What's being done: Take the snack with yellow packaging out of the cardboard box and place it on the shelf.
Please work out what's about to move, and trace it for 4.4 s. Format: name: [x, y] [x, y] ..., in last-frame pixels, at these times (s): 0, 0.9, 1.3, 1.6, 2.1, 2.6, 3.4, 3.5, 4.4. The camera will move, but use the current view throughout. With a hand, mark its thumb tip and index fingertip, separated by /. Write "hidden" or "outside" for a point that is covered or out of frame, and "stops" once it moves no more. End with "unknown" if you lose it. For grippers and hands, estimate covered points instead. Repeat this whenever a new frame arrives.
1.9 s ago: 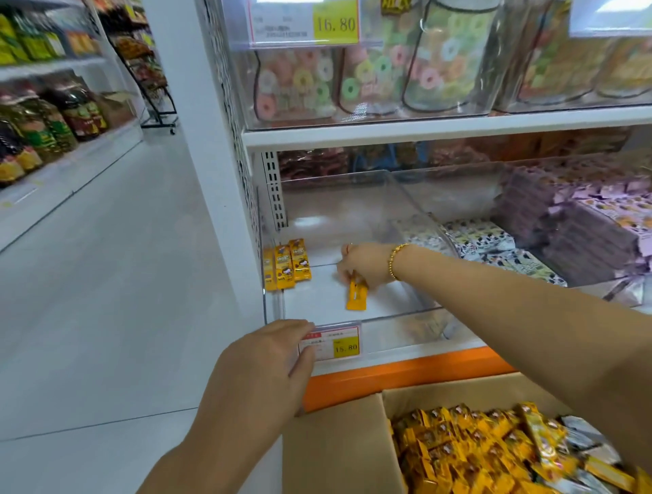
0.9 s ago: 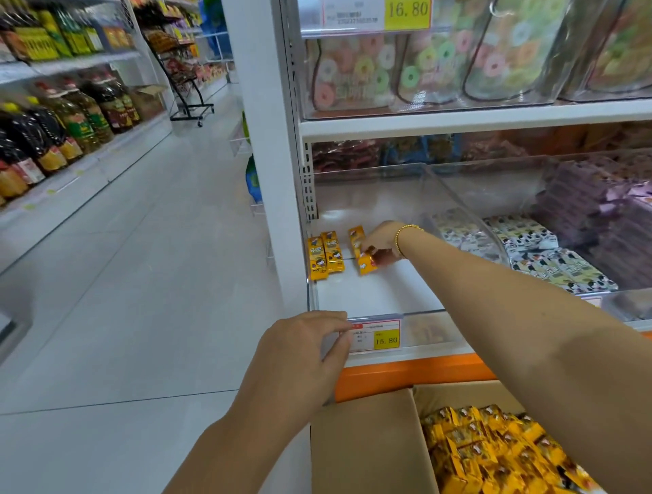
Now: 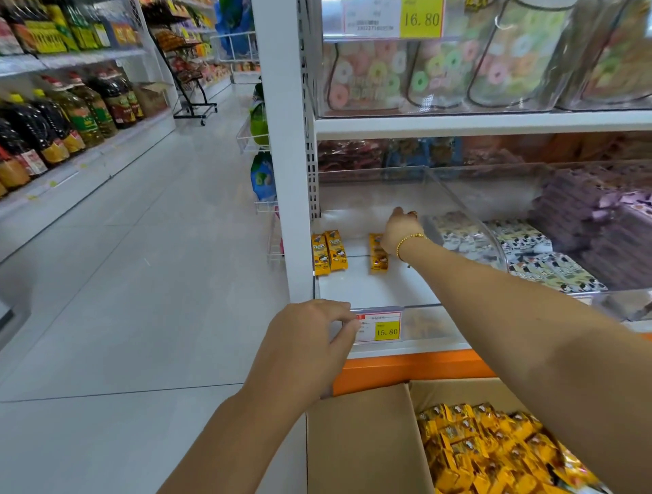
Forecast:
bunch of yellow snack packets: hidden hidden hidden hidden [526, 422] [517, 374] [379, 236] [370, 239] [373, 248]
left hand: [359, 308]/[363, 292] [442, 409]/[423, 435] outside/[419, 438] outside/[423, 435] [538, 471]/[485, 437] [524, 371]/[495, 353] [372, 301]/[370, 281] [370, 297]/[370, 280] outside/[422, 439]
right hand: [389, 232]/[395, 221] [483, 379]/[510, 385] [471, 455]/[480, 417] [455, 438]/[464, 416] [563, 420]/[566, 402] [565, 440]/[564, 363] [373, 248]/[407, 231] [358, 246]/[391, 230] [515, 486]/[488, 437]

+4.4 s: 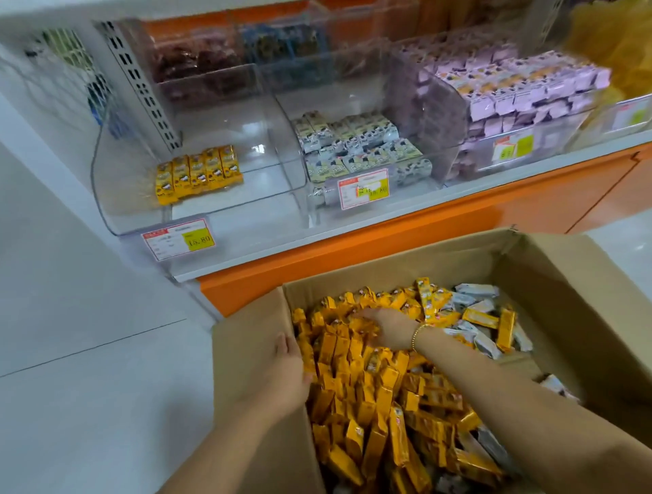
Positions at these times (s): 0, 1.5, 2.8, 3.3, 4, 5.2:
bunch of yellow snack packets: hidden [295, 237] [252, 157] stops
bunch of yellow snack packets: hidden hidden hidden hidden [363, 343] [195, 209]
left hand: [309, 370]/[287, 326] [259, 242]/[280, 227] [202, 202]/[221, 202] [306, 368]/[298, 334] [342, 359]/[316, 333] [130, 240]/[133, 215]
right hand: [369, 341]/[354, 312] [317, 292]/[308, 224] [225, 149]/[231, 163] [382, 345]/[380, 318] [372, 330]/[371, 314] [184, 221]/[204, 212]

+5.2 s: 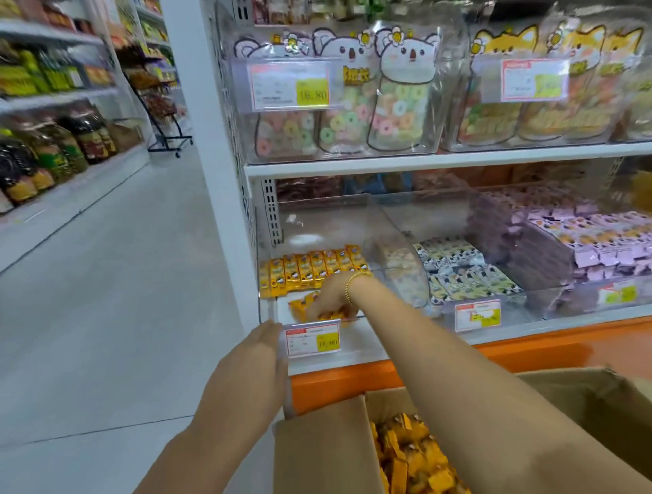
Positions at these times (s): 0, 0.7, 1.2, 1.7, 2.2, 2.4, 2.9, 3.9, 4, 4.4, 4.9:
bunch of yellow snack packets: [311, 307] [287, 301] stops
bunch of yellow snack packets: hidden hidden hidden hidden [451, 421] [455, 380] [381, 319] [321, 300] [322, 300] [341, 300] [353, 297]
left hand: [287, 337]/[286, 312] [366, 384]/[367, 383] outside/[386, 460] outside/[393, 458] [456, 443]/[431, 454] [436, 385]/[436, 382] [361, 289]/[369, 303] [299, 358]/[286, 305] [303, 361]/[287, 306] [307, 354]/[289, 304] [307, 347]/[289, 299]
right hand: [307, 319]/[328, 313] [368, 308]/[384, 319] outside/[454, 488] outside [463, 455]/[462, 401] [479, 430]/[488, 359] [391, 363]/[388, 296] [327, 298]/[327, 288] [325, 306]/[321, 287] [339, 308]/[352, 295] [366, 296]/[374, 299]

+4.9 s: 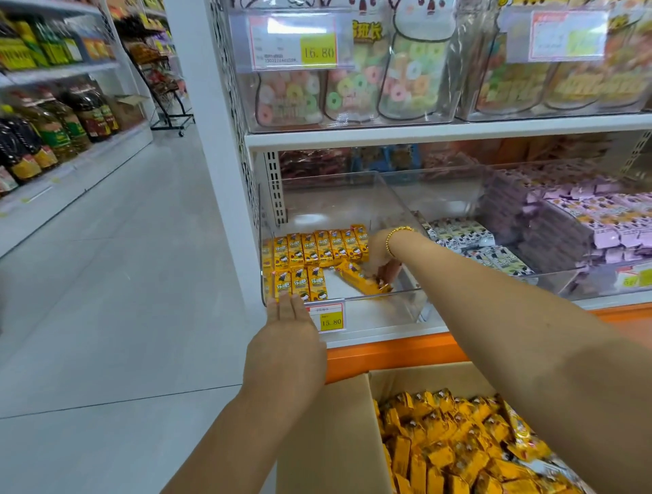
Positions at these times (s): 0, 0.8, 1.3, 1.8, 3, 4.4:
bunch of yellow snack packets: [359, 278] [327, 280] stops
bunch of yellow snack packets: hidden hidden hidden [407, 443] [406, 336] [358, 275]
left hand: [311, 326]/[293, 278] outside/[383, 415] outside/[368, 457] [377, 477]/[360, 409] [400, 330]/[401, 321] [380, 322]/[385, 301]
right hand: [372, 277]/[380, 279] [441, 395]/[443, 387] [413, 484]/[398, 419] [418, 476]/[401, 440] [453, 363]/[439, 318] [414, 263]/[424, 288]

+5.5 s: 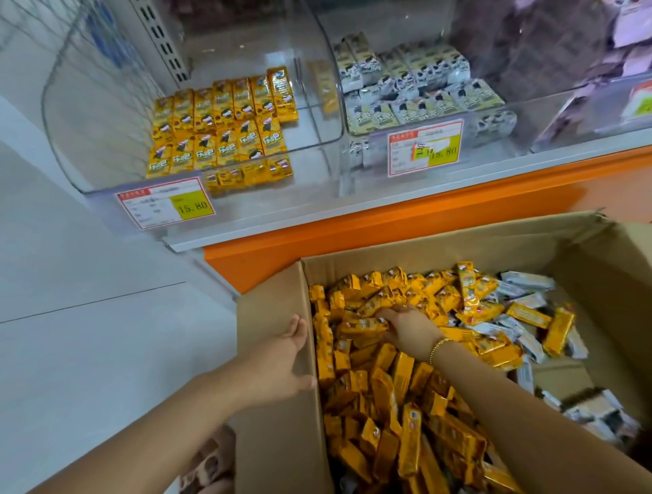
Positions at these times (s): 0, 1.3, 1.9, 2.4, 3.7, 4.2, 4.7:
bunch of yellow snack packets: [365, 326] [358, 185] [316, 104] [291, 28] [270, 141] [296, 147] [304, 145]
left hand: [322, 373]/[308, 307] [352, 220]/[362, 210] [294, 137]/[330, 113] [295, 69]/[315, 51] [275, 168]/[278, 126] [268, 167]/[286, 94] [304, 176]/[299, 115]
right hand: [379, 330]/[375, 311] [378, 251]/[366, 222] [371, 167]/[365, 84] [289, 117]/[339, 1] [285, 115]/[296, 94] [302, 79]/[317, 88] [352, 124]/[349, 127]

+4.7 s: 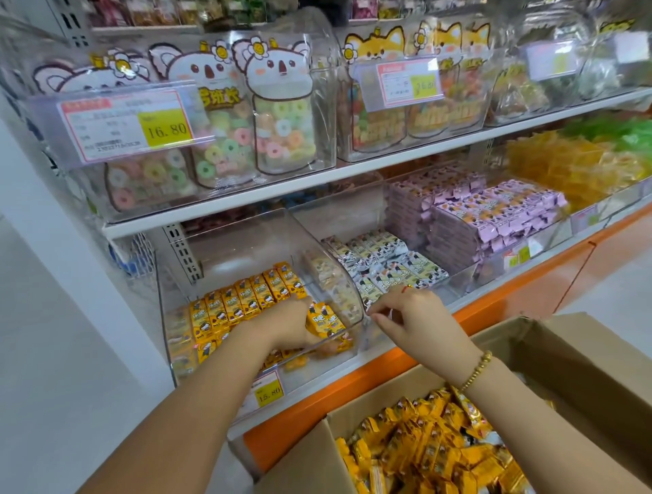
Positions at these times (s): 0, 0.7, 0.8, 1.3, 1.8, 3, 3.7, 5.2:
bunch of yellow snack packets: [323, 320] [325, 292] [328, 292] [313, 318] [316, 317] [323, 317] [315, 311] [315, 311]
left hand: [333, 345]/[312, 298] [328, 300]/[311, 280] [310, 324]/[304, 296] [311, 348]/[304, 309] [307, 346]/[305, 308] [331, 339]/[320, 287] [294, 349]/[291, 294] outside/[333, 459]
right hand: [371, 311]/[367, 311] [335, 313]/[323, 287] [333, 312]/[325, 286] [317, 328]/[312, 304] [314, 321]/[311, 303] [344, 298]/[335, 271] [347, 297]/[334, 270] [398, 456]/[403, 444]

